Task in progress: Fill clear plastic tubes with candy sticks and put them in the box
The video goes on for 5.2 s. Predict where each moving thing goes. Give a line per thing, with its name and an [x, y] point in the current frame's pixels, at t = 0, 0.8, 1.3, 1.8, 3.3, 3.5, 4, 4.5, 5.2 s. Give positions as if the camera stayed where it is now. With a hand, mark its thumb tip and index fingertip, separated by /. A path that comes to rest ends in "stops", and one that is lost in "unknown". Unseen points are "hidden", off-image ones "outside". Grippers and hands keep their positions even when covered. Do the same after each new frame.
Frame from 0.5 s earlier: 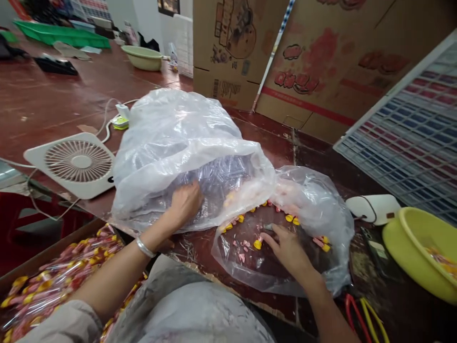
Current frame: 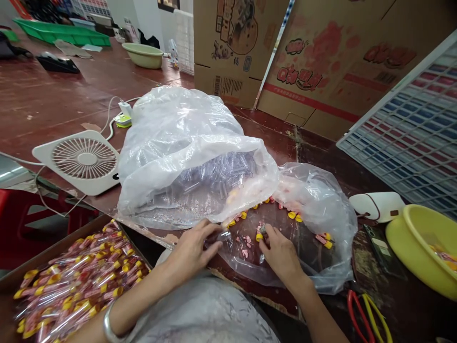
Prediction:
clear plastic bag of candy sticks: [289, 227] [289, 227] [290, 231] [299, 219] [275, 224] [272, 231] [274, 215] [270, 229] [269, 224]
clear plastic tube: [220, 237] [239, 244] [235, 237] [238, 228] hidden hidden hidden hidden [183, 234]
pink candy stick with yellow cap: [260, 235] [241, 235] [236, 231] [240, 227] hidden hidden [282, 184] [241, 203] [185, 230]
left hand: [220, 239]/[224, 233] [247, 243]/[243, 245] [241, 242]/[243, 240] [236, 229]/[248, 211] [288, 188]/[306, 163] [283, 173]/[285, 176] [283, 182]/[290, 181] [265, 306]/[281, 295] [193, 223]/[197, 216]
right hand: [263, 238]/[264, 238] [230, 256]/[241, 239] [286, 210]/[299, 185] [361, 152]/[363, 153] [301, 160]/[301, 164] [312, 168]/[317, 155] [286, 190]/[295, 179] [295, 172]/[298, 178] [289, 214]/[293, 216]

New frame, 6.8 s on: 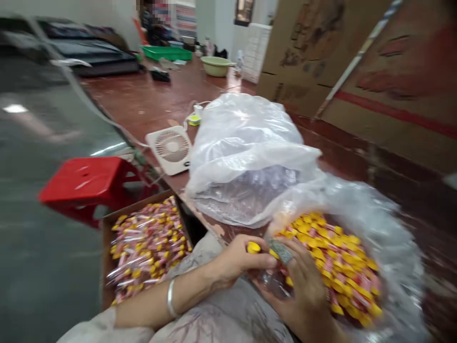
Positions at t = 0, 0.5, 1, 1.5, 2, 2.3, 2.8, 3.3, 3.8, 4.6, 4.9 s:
clear plastic tube: hidden hidden hidden [245, 196] [267, 255] [272, 265] [269, 269] [222, 195] [249, 259] hidden hidden
pink candy stick with yellow cap: hidden hidden hidden hidden hidden [290, 270] [276, 271] [225, 193] [255, 258] hidden hidden
left hand: [286, 267]/[276, 265] [180, 233]/[178, 229] [210, 224]/[212, 226] [245, 198]/[241, 195] [272, 261]/[276, 252] [283, 273]/[289, 267] [272, 276]/[278, 273] [229, 193]/[224, 191] [271, 273]/[277, 266] unknown

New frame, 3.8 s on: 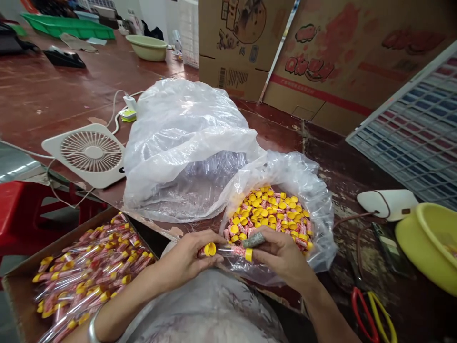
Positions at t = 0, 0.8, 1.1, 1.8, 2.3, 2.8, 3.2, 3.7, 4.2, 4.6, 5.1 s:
clear plastic tube: hidden hidden hidden [200, 182] [221, 254] [205, 254] [191, 192] [200, 179] [204, 240] [202, 249] hidden
pink candy stick with yellow cap: hidden hidden hidden [256, 235] [231, 254] [210, 253] [194, 191] [202, 177] [206, 238] [204, 246] hidden
clear plastic tube: hidden hidden hidden hidden hidden hidden hidden hidden [228, 242] [220, 250] hidden
pink candy stick with yellow cap: hidden hidden hidden hidden hidden hidden hidden [259, 236] [239, 243] [227, 251] hidden
right hand: [247, 253]/[246, 249] [260, 235]/[263, 238] [257, 248]/[252, 246] [263, 237]/[265, 244] [234, 252]/[239, 248] [249, 243]/[256, 249] [266, 240]/[259, 242] [268, 237]/[273, 247] [245, 238]/[250, 240] [233, 249]/[241, 254] [252, 223]/[247, 224]

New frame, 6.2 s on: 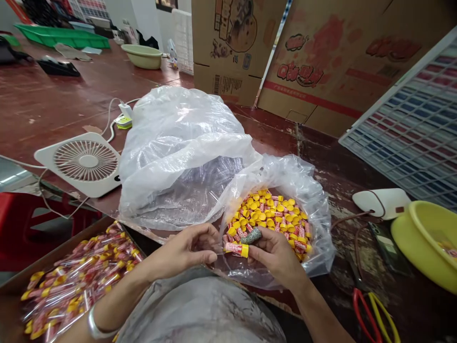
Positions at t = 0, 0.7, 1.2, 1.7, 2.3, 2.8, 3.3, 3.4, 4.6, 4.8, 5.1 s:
clear plastic tube: [214, 247] [209, 242] [212, 201] [189, 228] [212, 263] [194, 276] hidden hidden hidden hidden hidden
pink candy stick with yellow cap: [237, 250] [216, 240] [215, 201] [190, 224] [215, 266] [197, 279] hidden hidden hidden hidden hidden
clear plastic tube: hidden hidden hidden [212, 221] [231, 251] [211, 261] hidden hidden hidden hidden hidden
pink candy stick with yellow cap: hidden hidden hidden [250, 228] [233, 236] [211, 248] hidden hidden hidden hidden hidden
clear plastic tube: hidden hidden hidden hidden hidden hidden hidden hidden [224, 252] [222, 257] [188, 223]
pink candy stick with yellow cap: hidden hidden hidden hidden hidden hidden hidden hidden [234, 254] [229, 258] [193, 219]
left hand: [223, 256]/[220, 248] [216, 248]/[219, 246] [211, 200]/[216, 199] [213, 226]/[209, 220] [222, 251]/[235, 242] [202, 265]/[215, 252] unknown
right hand: [240, 248]/[242, 246] [243, 242]/[250, 247] [236, 235]/[236, 231] [252, 229]/[258, 223] [242, 241]/[233, 223] [210, 289]/[222, 237] [265, 250]/[259, 252] [264, 246]/[260, 251] [236, 251]/[243, 254] [231, 257]/[239, 260] [265, 225]/[270, 228]

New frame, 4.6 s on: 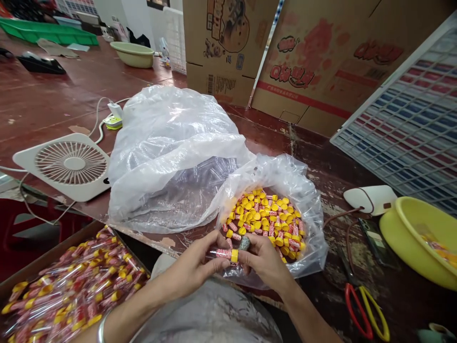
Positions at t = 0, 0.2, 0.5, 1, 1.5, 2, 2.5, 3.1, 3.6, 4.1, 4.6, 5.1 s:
clear plastic tube: [218, 253] [216, 259] [181, 225] [209, 185] [197, 248] hidden hidden hidden hidden hidden hidden hidden
pink candy stick with yellow cap: [228, 255] [223, 260] [186, 221] [211, 183] [199, 245] hidden hidden hidden hidden hidden hidden hidden
clear plastic tube: hidden hidden hidden [218, 183] [219, 248] hidden hidden hidden hidden hidden hidden hidden
pink candy stick with yellow cap: hidden hidden hidden [256, 227] [228, 249] hidden hidden hidden hidden hidden hidden hidden
clear plastic tube: hidden hidden hidden hidden hidden hidden hidden [208, 243] [220, 260] [202, 188] [201, 200] [190, 257]
pink candy stick with yellow cap: hidden hidden hidden hidden hidden hidden hidden [233, 233] [222, 249] [205, 185] [204, 198] [193, 253]
left hand: [232, 258]/[229, 254] [229, 269]/[226, 263] [193, 225]/[194, 225] [219, 186]/[217, 184] [223, 251]/[226, 247] unknown
right hand: [230, 253]/[238, 254] [225, 258]/[234, 261] [259, 224]/[264, 227] [262, 227]/[261, 229] [231, 247]/[236, 244] [243, 246]/[248, 248] [270, 246]/[271, 246] [242, 238]/[244, 232] [211, 275]/[219, 252] [266, 234]/[270, 231] [258, 243]/[257, 238] [257, 245]/[263, 247]

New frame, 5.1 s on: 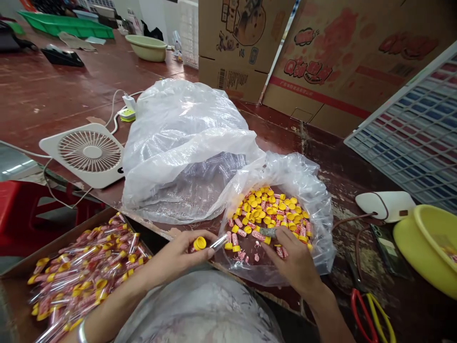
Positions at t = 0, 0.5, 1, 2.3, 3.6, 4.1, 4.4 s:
clear plastic tube: [198, 248] [215, 252] [215, 232] [199, 237] hidden hidden hidden
pink candy stick with yellow cap: [200, 244] [217, 248] [216, 227] [201, 232] hidden hidden hidden
clear plastic tube: [218, 243] [232, 255] [226, 239] [208, 239] hidden hidden hidden
pink candy stick with yellow cap: hidden [239, 243] [227, 229] [211, 233] hidden hidden hidden
left hand: [218, 251]/[221, 249] [238, 257]/[240, 256] [240, 242]/[235, 238] [223, 246]/[222, 239] [87, 246]/[82, 241] [199, 179]/[207, 178] [212, 168]/[217, 168]
right hand: [263, 242]/[268, 244] [238, 263]/[241, 242] [223, 263]/[236, 227] [255, 225]/[262, 217] [266, 245]/[258, 240] [264, 235]/[267, 235] [269, 234]/[273, 239]

